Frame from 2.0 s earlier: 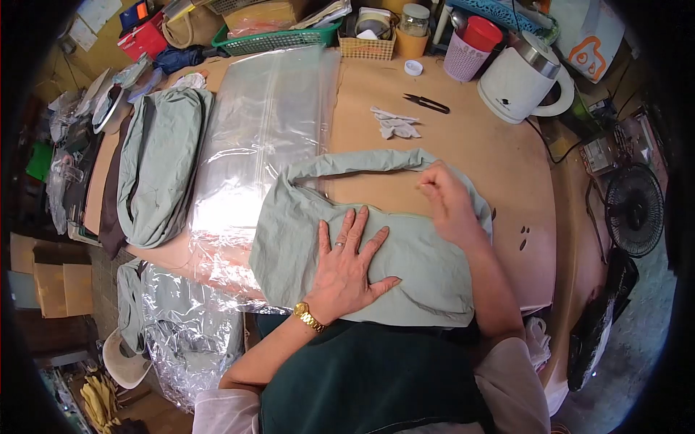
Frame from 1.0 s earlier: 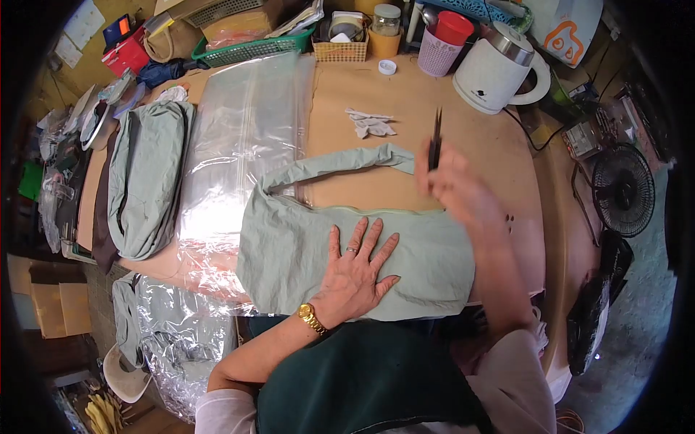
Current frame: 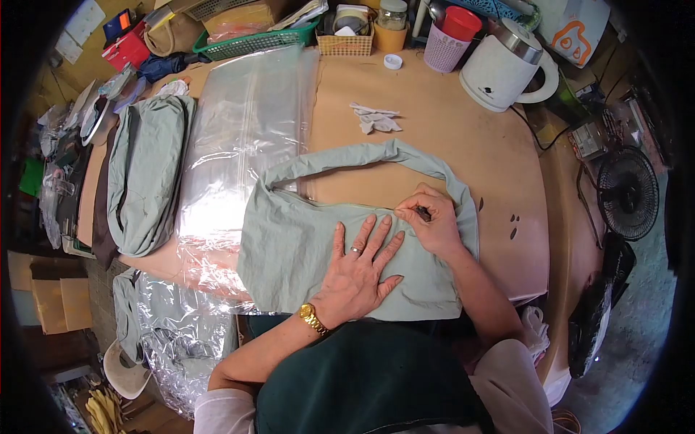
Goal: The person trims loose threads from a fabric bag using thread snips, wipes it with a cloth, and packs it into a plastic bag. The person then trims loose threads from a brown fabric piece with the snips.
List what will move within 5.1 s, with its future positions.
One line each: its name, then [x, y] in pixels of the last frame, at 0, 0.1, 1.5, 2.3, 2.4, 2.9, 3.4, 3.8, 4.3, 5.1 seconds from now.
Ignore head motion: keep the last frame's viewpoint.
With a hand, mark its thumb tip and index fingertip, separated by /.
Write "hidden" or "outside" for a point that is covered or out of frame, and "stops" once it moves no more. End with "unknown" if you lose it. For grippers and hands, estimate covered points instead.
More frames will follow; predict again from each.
black thread snips: [422, 213] [425, 212] [376, 220] [373, 213] [371, 215] [394, 204] [386, 214] [387, 215] [386, 215] [379, 208]
left hand: [399, 279]/[401, 235] [399, 279]/[402, 234] [356, 218]/[356, 208] [359, 218]/[354, 210] [360, 220]/[355, 212] stops
right hand: [399, 213]/[403, 211] [401, 208]/[405, 208] [384, 214]/[374, 209] [386, 210]/[375, 203] [389, 209]/[375, 204] [390, 214]/[398, 197] [387, 216]/[399, 202] [385, 217]/[398, 203] [384, 219]/[398, 204] [373, 207]/[374, 203]

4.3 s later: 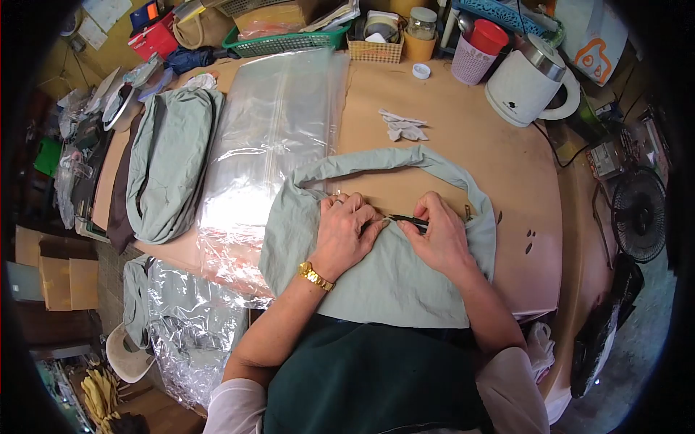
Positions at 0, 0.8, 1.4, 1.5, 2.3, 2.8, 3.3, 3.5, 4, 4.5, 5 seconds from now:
black thread snips: [410, 221] [403, 214] [393, 223] [393, 223] [412, 207] [413, 207] [413, 206] [420, 208] [430, 218] [425, 228] [470, 147]
left hand: [382, 225]/[375, 220] [382, 224]/[375, 220] [378, 227]/[379, 219] [378, 226]/[378, 218] [382, 226]/[380, 219] [382, 223]/[380, 217] [382, 223]/[380, 216] [379, 214]/[379, 207] [379, 238]/[369, 220] [374, 237]/[361, 228] [401, 278]/[407, 241]
right hand: [406, 226]/[421, 212] [397, 213]/[398, 209] [408, 213]/[398, 211] [407, 214]/[401, 212] [401, 217]/[404, 203] [406, 221]/[406, 207] [403, 220]/[407, 208] [408, 215]/[420, 208] [424, 233]/[431, 222] [424, 243]/[429, 228] [465, 144]/[467, 128]

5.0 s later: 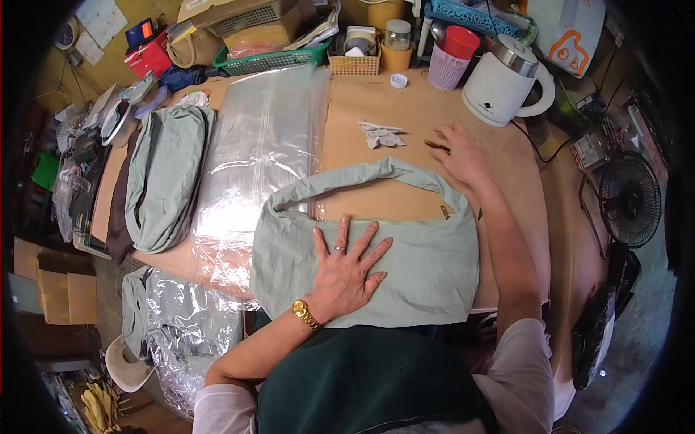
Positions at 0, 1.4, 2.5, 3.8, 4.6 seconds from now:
small white wiping cloth: [382, 135] [356, 218] [374, 217] [387, 203] [382, 222]
left hand: [383, 275]/[386, 240] [383, 285]/[370, 242] [382, 285]/[373, 240] [335, 222]/[333, 207] [312, 228]/[314, 212]
right hand: [439, 146]/[441, 131] [374, 228]/[370, 227] [388, 231]/[385, 229] [397, 212]/[397, 201] [389, 232]/[385, 223]

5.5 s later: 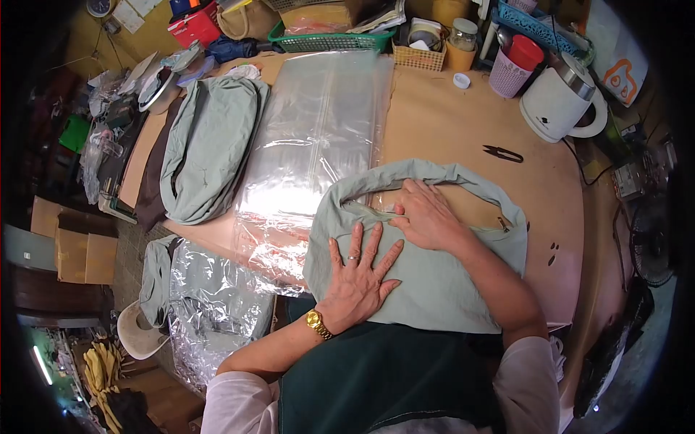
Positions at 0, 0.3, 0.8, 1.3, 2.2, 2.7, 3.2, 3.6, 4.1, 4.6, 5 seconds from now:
small white wiping cloth: hidden hidden hidden hidden hidden hidden [404, 205] [414, 205] [427, 205] [503, 194] [435, 233]
right hand: [396, 221]/[405, 213] [396, 217]/[406, 210] [387, 224]/[392, 215] [393, 213]/[394, 212] [392, 218]/[395, 212] [394, 213]/[396, 208] [392, 212]/[397, 206] [387, 208]/[392, 209] [465, 202]/[462, 192] [494, 197]/[492, 193] [445, 238]/[441, 236]

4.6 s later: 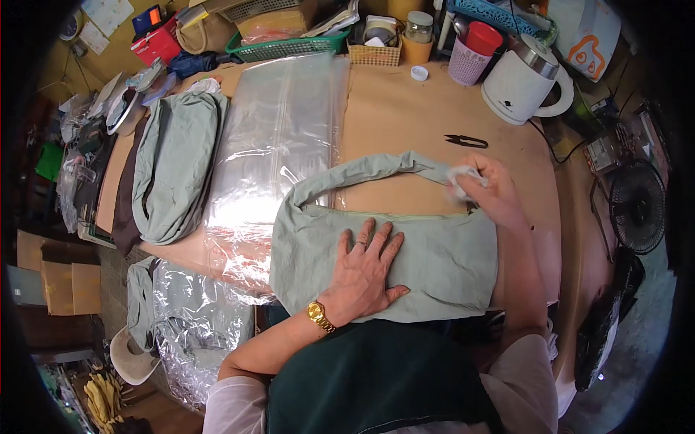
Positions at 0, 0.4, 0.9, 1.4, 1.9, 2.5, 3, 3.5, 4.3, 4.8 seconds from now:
pale green fabric shoulder bag: [383, 258] [383, 258] [383, 258] [382, 264] [382, 259] [386, 260] [393, 249] [394, 225] [414, 233] [414, 233]
small white wiping cloth: [465, 181] [401, 228] [423, 220] [436, 209] [400, 210] [411, 84] stops
left hand: [406, 291]/[402, 235] [406, 288]/[390, 229] [401, 288]/[389, 228] [387, 277]/[384, 240] [385, 280]/[391, 244] [352, 227]/[344, 180] [274, 184]/[269, 163] [373, 302]/[379, 241] [381, 244]/[391, 237] [470, 149]/[453, 149]
right hand: [456, 186]/[453, 182] [411, 231]/[407, 230] [431, 222]/[426, 218] [437, 207]/[427, 201] [411, 210]/[404, 210] [424, 222]/[433, 202] [490, 183]/[496, 167] [494, 227]/[511, 196] [473, 250]/[485, 225] [433, 265]/[449, 224]

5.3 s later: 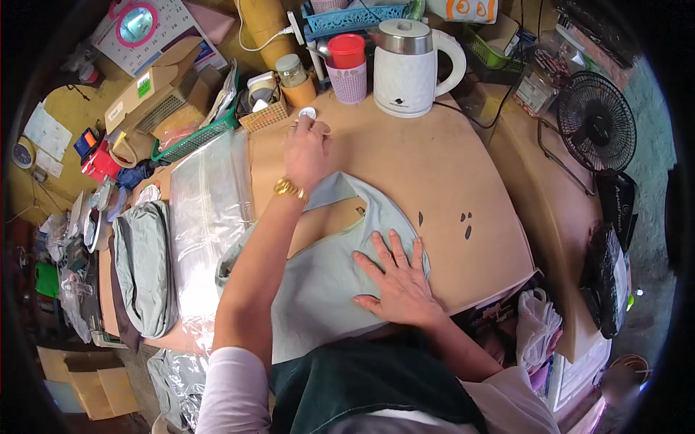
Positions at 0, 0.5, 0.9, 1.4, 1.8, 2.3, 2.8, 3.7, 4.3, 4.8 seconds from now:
pale green fabric shoulder bag: [326, 273] [326, 273] [326, 273] [326, 273] [346, 271] [334, 287] [319, 307] [318, 318] [324, 313] [319, 306]
black thread snips: [325, 150] [286, 142] stops
left hand: [331, 144]/[331, 142] [370, 276]/[375, 233] [349, 340]/[331, 299] [336, 344]/[317, 304] [256, 246]/[249, 238] [246, 286]/[238, 282] [249, 319]/[241, 325] [262, 320]/[283, 333] [268, 319]/[289, 325] [219, 298]/[250, 278]
right hand: [357, 300]/[360, 256] [382, 291]/[388, 247] [294, 333]/[278, 308] [312, 282]/[291, 252] [403, 195]/[404, 180] [418, 222]/[420, 221] [334, 227]/[335, 218] [257, 305]/[275, 299] [247, 295]/[268, 288] [281, 257]/[304, 253]

